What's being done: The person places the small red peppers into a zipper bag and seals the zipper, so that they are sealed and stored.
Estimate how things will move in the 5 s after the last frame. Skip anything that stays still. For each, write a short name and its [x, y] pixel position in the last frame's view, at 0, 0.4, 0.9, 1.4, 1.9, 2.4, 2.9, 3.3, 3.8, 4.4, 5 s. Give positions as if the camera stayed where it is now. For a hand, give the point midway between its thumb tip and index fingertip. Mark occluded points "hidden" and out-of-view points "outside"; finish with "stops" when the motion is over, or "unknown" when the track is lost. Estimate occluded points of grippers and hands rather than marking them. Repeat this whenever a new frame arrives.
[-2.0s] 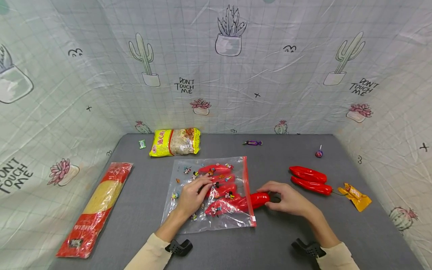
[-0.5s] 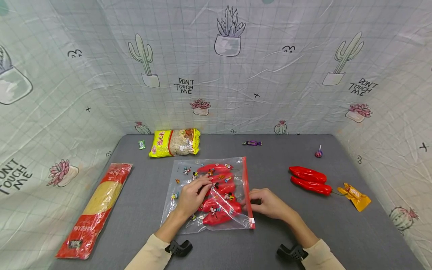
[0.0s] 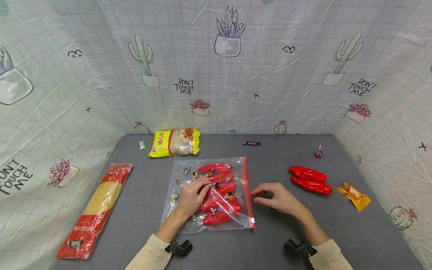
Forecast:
small red pepper: [312, 186] [312, 186] [312, 186] [311, 187] [310, 186] [291, 186] [263, 188] [250, 189] [240, 190] [235, 192] [229, 192]
right hand: [253, 199] [276, 191] [314, 190] [321, 192] [317, 191] [298, 191] [271, 192] [256, 195] [246, 196] [243, 197] [237, 198]

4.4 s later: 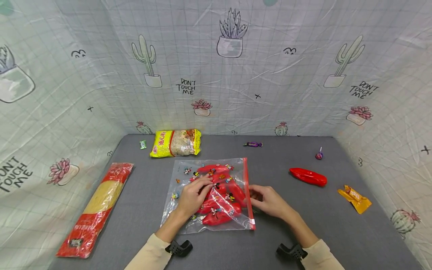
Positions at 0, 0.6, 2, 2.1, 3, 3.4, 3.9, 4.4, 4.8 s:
small red pepper: [308, 176] [308, 176] [308, 176] [308, 176] [309, 176] [308, 177] [302, 177] [285, 178] [268, 180]
right hand: [243, 198] [238, 198] [264, 185] [267, 184] [314, 177] [316, 180] [311, 182] [294, 183] [277, 184]

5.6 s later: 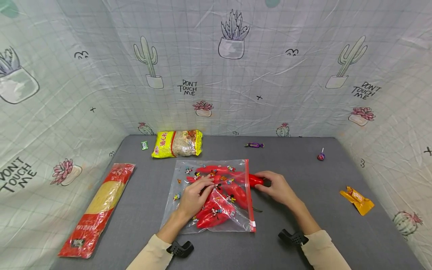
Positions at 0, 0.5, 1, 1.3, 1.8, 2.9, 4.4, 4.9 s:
clear zipper bag with red seal: [211, 196] [210, 196] [211, 196] [211, 196] [211, 195] [211, 197] [214, 194] [226, 177]
small red pepper: [246, 179] [234, 182] [230, 183] [229, 183] [231, 184] [231, 184] hidden hidden
left hand: [212, 186] [212, 186] [212, 186] [212, 186] [212, 186] [219, 190] [238, 216] [201, 176]
right hand: [254, 182] [245, 186] [242, 189] [244, 188] [252, 169] [246, 166] [255, 165] [271, 151]

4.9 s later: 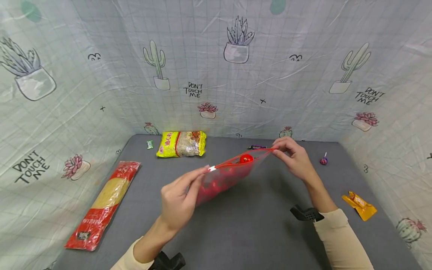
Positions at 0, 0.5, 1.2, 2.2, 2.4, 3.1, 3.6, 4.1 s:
clear zipper bag with red seal: [228, 176] [233, 168] [232, 180] [234, 179] [234, 181] [232, 181] [235, 182] [230, 180]
left hand: [204, 174] [183, 150] [183, 157] [187, 153] [189, 152] [189, 153] [188, 153] [180, 152]
right hand: [273, 152] [282, 141] [285, 154] [231, 150] [207, 152] [191, 155] [205, 156] [246, 156]

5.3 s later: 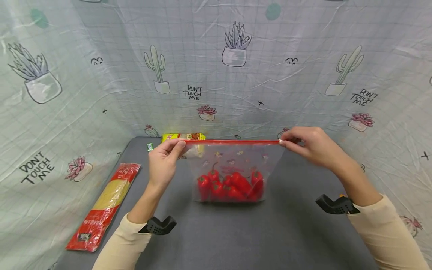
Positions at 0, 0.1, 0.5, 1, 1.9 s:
clear zipper bag with red seal: [230, 171] [232, 167] [234, 158] [236, 191] hidden
left hand: [184, 142] [186, 139] [189, 140] [188, 194] unknown
right hand: [282, 146] [282, 142] [283, 144] [283, 197] unknown

